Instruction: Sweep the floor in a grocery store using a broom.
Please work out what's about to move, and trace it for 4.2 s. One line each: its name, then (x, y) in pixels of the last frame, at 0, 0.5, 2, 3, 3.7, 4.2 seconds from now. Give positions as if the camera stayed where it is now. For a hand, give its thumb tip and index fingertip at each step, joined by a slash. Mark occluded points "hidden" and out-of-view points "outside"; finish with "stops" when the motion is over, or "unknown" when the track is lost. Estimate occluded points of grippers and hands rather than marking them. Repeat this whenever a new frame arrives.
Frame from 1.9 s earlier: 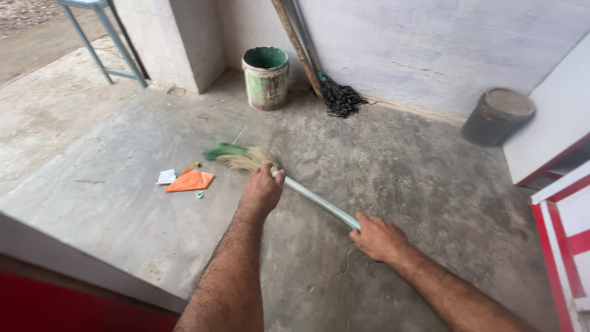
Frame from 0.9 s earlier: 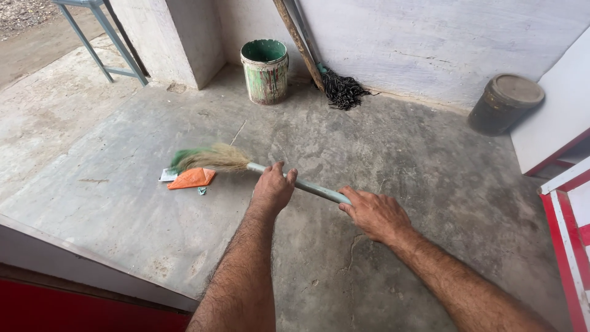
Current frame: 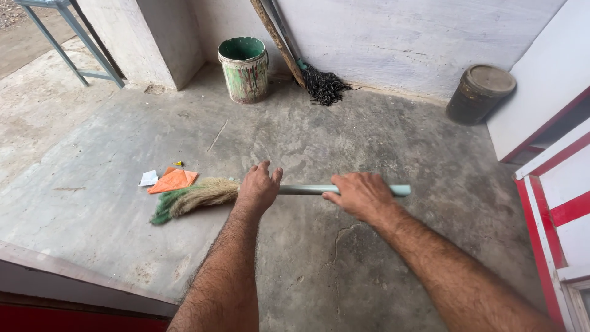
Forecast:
grass broom with pale handle: (284, 190) (275, 189) (264, 184) (261, 189) (264, 195) (275, 176)
left hand: (278, 169)/(265, 164) (282, 170)/(268, 164) (295, 178)/(286, 184) (286, 176)/(275, 182) (279, 179)/(274, 190) (288, 172)/(275, 167)
right hand: (325, 196)/(341, 192) (312, 198)/(328, 195) (304, 193)/(317, 184) (310, 201)/(323, 193) (312, 207)/(326, 196) (319, 188)/(334, 181)

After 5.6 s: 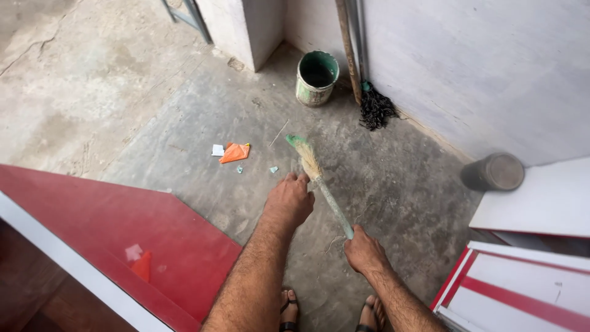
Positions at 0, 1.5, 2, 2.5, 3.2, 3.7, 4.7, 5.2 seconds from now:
grass broom with pale handle: (325, 192) (287, 158) (320, 190) (316, 188) (304, 189) (308, 180) (287, 153) (262, 122)
light blue paper scrap: (274, 170) (274, 170) (274, 170) (274, 170) (274, 170) (274, 170) (209, 127) (212, 90)
left hand: (310, 195)/(305, 181) (303, 194)/(287, 193) (309, 184)/(295, 185) (302, 181)/(290, 183) (301, 179)/(289, 180) (299, 178)/(286, 178) (297, 178)/(282, 179) (293, 182)/(279, 182)
right hand: (351, 243)/(358, 230) (338, 143)/(321, 147) (361, 159)/(346, 168) (346, 157)/(333, 164) (332, 158)/(322, 165) (331, 148)/(321, 157) (319, 116)/(310, 120) (313, 98)/(296, 102)

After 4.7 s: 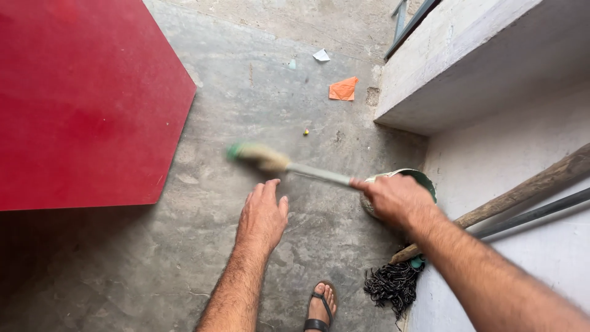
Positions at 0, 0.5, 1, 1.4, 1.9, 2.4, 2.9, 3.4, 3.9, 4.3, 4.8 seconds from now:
grass broom with pale handle: (309, 171) (331, 122) (281, 149) (281, 212) (300, 145) (276, 154) (354, 112) (334, 114) (281, 90) (299, 98) (276, 99)
orange wrapper: (343, 89) (343, 89) (343, 89) (343, 89) (343, 89) (343, 89) (343, 89) (333, 10) outside outside outside
small yellow scrap: (306, 133) (306, 133) (306, 133) hidden hidden hidden hidden (331, 82) (294, 49) stops
light blue paper scrap: (292, 65) (336, 88) stops
left hand: (284, 200)/(275, 183) (278, 199)/(269, 181) (265, 199)/(257, 183) (276, 193)/(267, 177) (279, 162)/(271, 149) (287, 144)/(280, 133) (297, 137)/(290, 125) (295, 141)/(290, 130) (302, 129)/(297, 123) (285, 127)/(278, 117) (278, 93)/(271, 88)
right hand: (373, 187)/(362, 178) (392, 169)/(376, 151) (335, 181)/(332, 178) (337, 230)/(320, 214) (362, 172)/(341, 158) (344, 178)/(325, 162) (332, 174)/(345, 172) (325, 150)/(325, 149) (291, 136)/(294, 128) (323, 165)/(327, 146) (312, 110)/(301, 106)

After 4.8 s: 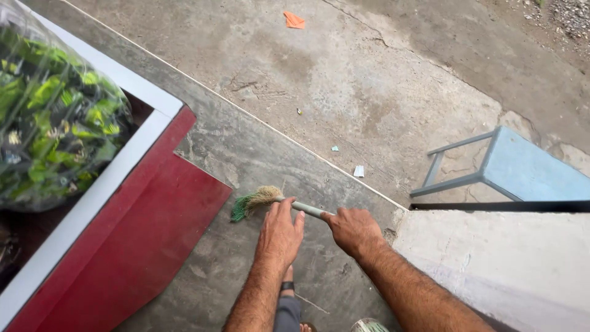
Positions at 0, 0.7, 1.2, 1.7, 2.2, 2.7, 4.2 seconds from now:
grass broom with pale handle: (293, 204) (256, 133) (248, 130) (252, 209) (217, 165) (277, 178) (80, 138)
left hand: (301, 213)/(290, 199) (274, 144)/(258, 143) (269, 151)/(249, 154) (254, 190)/(236, 202) (252, 152)/(240, 170) (223, 146)/(218, 168) (110, 144)/(104, 163)
right hand: (337, 223)/(321, 211) (289, 133)/(291, 126) (287, 118)/(278, 116) (304, 153)/(287, 165) (249, 94)/(226, 113) (283, 119)/(278, 129) (113, 81)/(99, 92)

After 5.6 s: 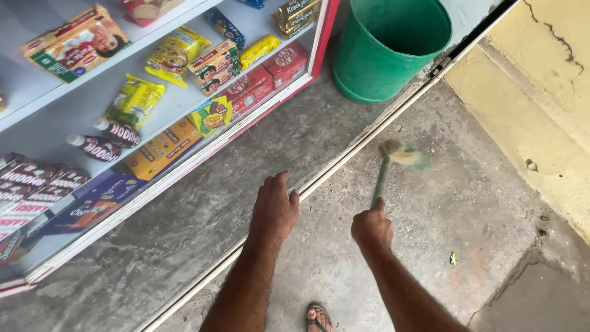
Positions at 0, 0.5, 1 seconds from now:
grass broom with pale handle: (383, 168) (297, 160) (279, 197)
left hand: (297, 192)/(284, 174) (251, 197)/(240, 177) (242, 210)/(231, 192)
right hand: (368, 213)/(382, 200) (303, 227)/(310, 202) (297, 259)/(302, 232)

